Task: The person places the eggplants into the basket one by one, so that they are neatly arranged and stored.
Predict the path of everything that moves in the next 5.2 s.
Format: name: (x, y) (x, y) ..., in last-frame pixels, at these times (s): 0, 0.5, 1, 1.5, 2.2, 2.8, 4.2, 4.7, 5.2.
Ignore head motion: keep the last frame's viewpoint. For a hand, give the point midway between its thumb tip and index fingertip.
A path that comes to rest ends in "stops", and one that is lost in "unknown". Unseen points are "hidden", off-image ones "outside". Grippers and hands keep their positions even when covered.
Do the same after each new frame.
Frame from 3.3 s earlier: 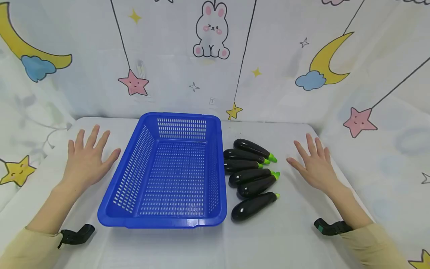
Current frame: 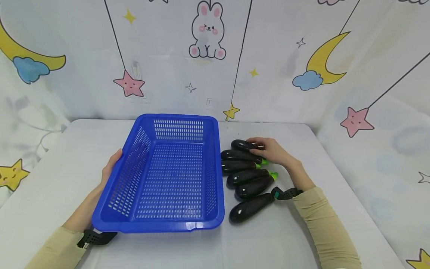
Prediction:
dark purple eggplant with green stem: (251, 149) (251, 149) (251, 147) (251, 145) (250, 142) (249, 138) (218, 119) (195, 118) (182, 120)

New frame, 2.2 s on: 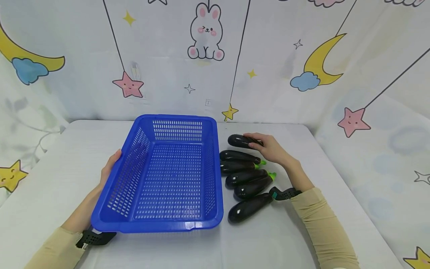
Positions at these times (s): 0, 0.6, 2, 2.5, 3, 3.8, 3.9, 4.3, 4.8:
dark purple eggplant with green stem: (248, 143) (247, 138) (217, 120) (194, 119) (181, 121) (176, 132) (177, 134) (177, 138) (180, 143)
right hand: (248, 141) (249, 136) (216, 117) (194, 115) (179, 117) (172, 128) (172, 130) (173, 134) (175, 141)

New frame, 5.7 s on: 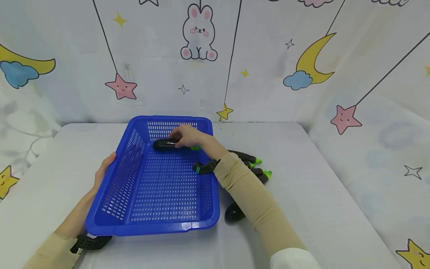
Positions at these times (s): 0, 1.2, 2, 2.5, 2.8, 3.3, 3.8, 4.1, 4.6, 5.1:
right hand: (172, 143) (176, 140) (175, 140) (174, 139) (173, 137) (167, 131) (179, 128) (195, 132) (219, 141) (233, 148)

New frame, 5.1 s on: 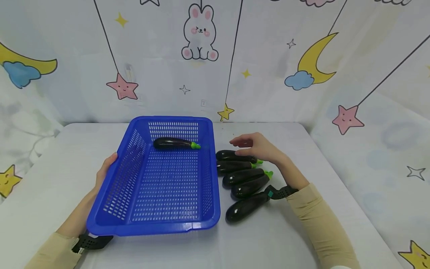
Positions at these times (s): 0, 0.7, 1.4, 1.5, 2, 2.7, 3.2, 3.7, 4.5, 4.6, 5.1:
dark purple eggplant with green stem: (238, 157) (238, 157) (238, 156) (238, 156) (238, 155) (238, 155) (238, 155) (238, 155) (240, 151) (240, 151) (241, 146)
right hand: (234, 149) (239, 153) (240, 155) (240, 155) (240, 155) (240, 155) (241, 154) (240, 155) (243, 152) (243, 151) (246, 147)

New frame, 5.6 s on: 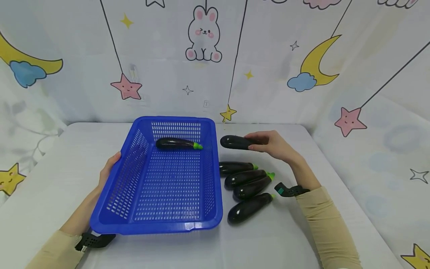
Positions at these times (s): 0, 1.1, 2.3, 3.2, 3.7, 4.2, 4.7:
dark purple eggplant with green stem: (243, 143) (217, 138) (181, 127) (168, 137) (170, 145) (172, 151) (175, 154)
right hand: (248, 143) (224, 138) (186, 125) (171, 135) (172, 143) (174, 149) (176, 152)

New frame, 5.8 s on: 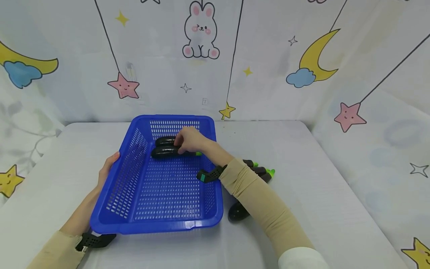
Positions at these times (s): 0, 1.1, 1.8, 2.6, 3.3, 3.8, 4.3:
right hand: (177, 149) (175, 149) (174, 147) (178, 132) (213, 138) (231, 147) (237, 154)

